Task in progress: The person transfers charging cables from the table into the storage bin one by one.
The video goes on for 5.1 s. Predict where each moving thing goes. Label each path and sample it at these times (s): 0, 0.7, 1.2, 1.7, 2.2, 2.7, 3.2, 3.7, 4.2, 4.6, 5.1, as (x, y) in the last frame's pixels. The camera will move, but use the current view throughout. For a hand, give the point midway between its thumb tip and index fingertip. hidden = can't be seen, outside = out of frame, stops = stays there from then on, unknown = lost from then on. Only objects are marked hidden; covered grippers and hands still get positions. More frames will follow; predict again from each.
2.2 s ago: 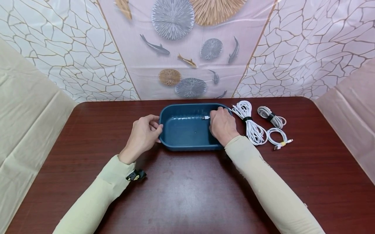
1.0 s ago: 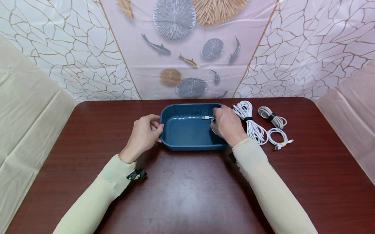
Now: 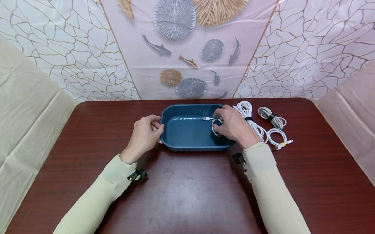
right hand: (217, 122) (222, 120) (222, 120) (227, 118) (233, 118) (237, 117) (244, 117) (251, 118) (255, 119) (259, 118) (263, 119)

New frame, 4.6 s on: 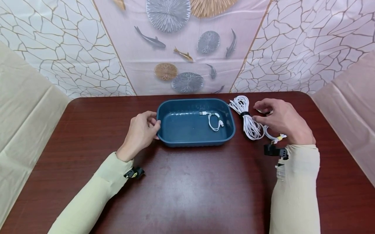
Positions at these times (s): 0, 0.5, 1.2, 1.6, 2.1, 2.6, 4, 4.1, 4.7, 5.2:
right hand: (256, 112) (260, 114) (267, 117) (269, 121) (270, 123) (271, 128) (270, 133) stops

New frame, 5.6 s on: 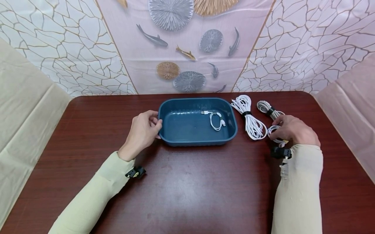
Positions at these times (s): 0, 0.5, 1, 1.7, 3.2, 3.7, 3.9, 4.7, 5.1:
coiled white cable with yellow tie: (277, 133) (277, 133) (278, 132) (278, 129) (276, 126) (274, 125) (273, 124) (270, 122) (269, 121)
right hand: (275, 133) (275, 132) (277, 130) (277, 127) (275, 123) (275, 122) (274, 121) (270, 118) (269, 117)

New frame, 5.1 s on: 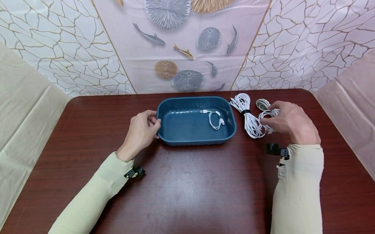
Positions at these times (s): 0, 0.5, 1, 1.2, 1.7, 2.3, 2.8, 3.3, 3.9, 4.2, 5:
coiled white cable with yellow tie: (268, 120) (267, 119) (267, 117) (266, 117) (265, 116) (262, 114) (260, 114) (257, 113) (254, 112) (253, 112) (248, 112)
right hand: (268, 115) (267, 115) (266, 113) (266, 113) (264, 111) (262, 109) (259, 109) (256, 108) (253, 108) (252, 108) (249, 106)

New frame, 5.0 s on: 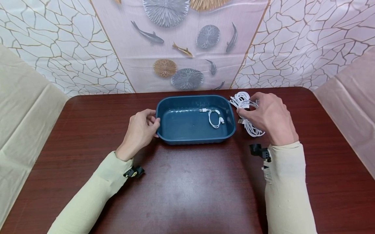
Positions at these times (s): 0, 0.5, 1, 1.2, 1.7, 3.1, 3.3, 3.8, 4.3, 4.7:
coiled white cable with yellow tie: (248, 110) (245, 110) (242, 110) (240, 110) (236, 109) (228, 109) (226, 109) (223, 110) (221, 111) (217, 112)
right hand: (248, 105) (245, 104) (242, 104) (240, 104) (237, 105) (229, 105) (228, 105) (225, 106) (223, 106) (219, 108)

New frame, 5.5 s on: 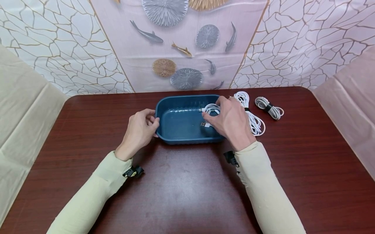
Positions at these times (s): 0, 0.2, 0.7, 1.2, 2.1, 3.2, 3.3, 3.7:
coiled white cable with yellow tie: (212, 113) (211, 114) (208, 116) (206, 117) (205, 121) (205, 124) stops
right hand: (215, 110) (214, 110) (211, 113) (209, 115) (208, 120) (208, 122) stops

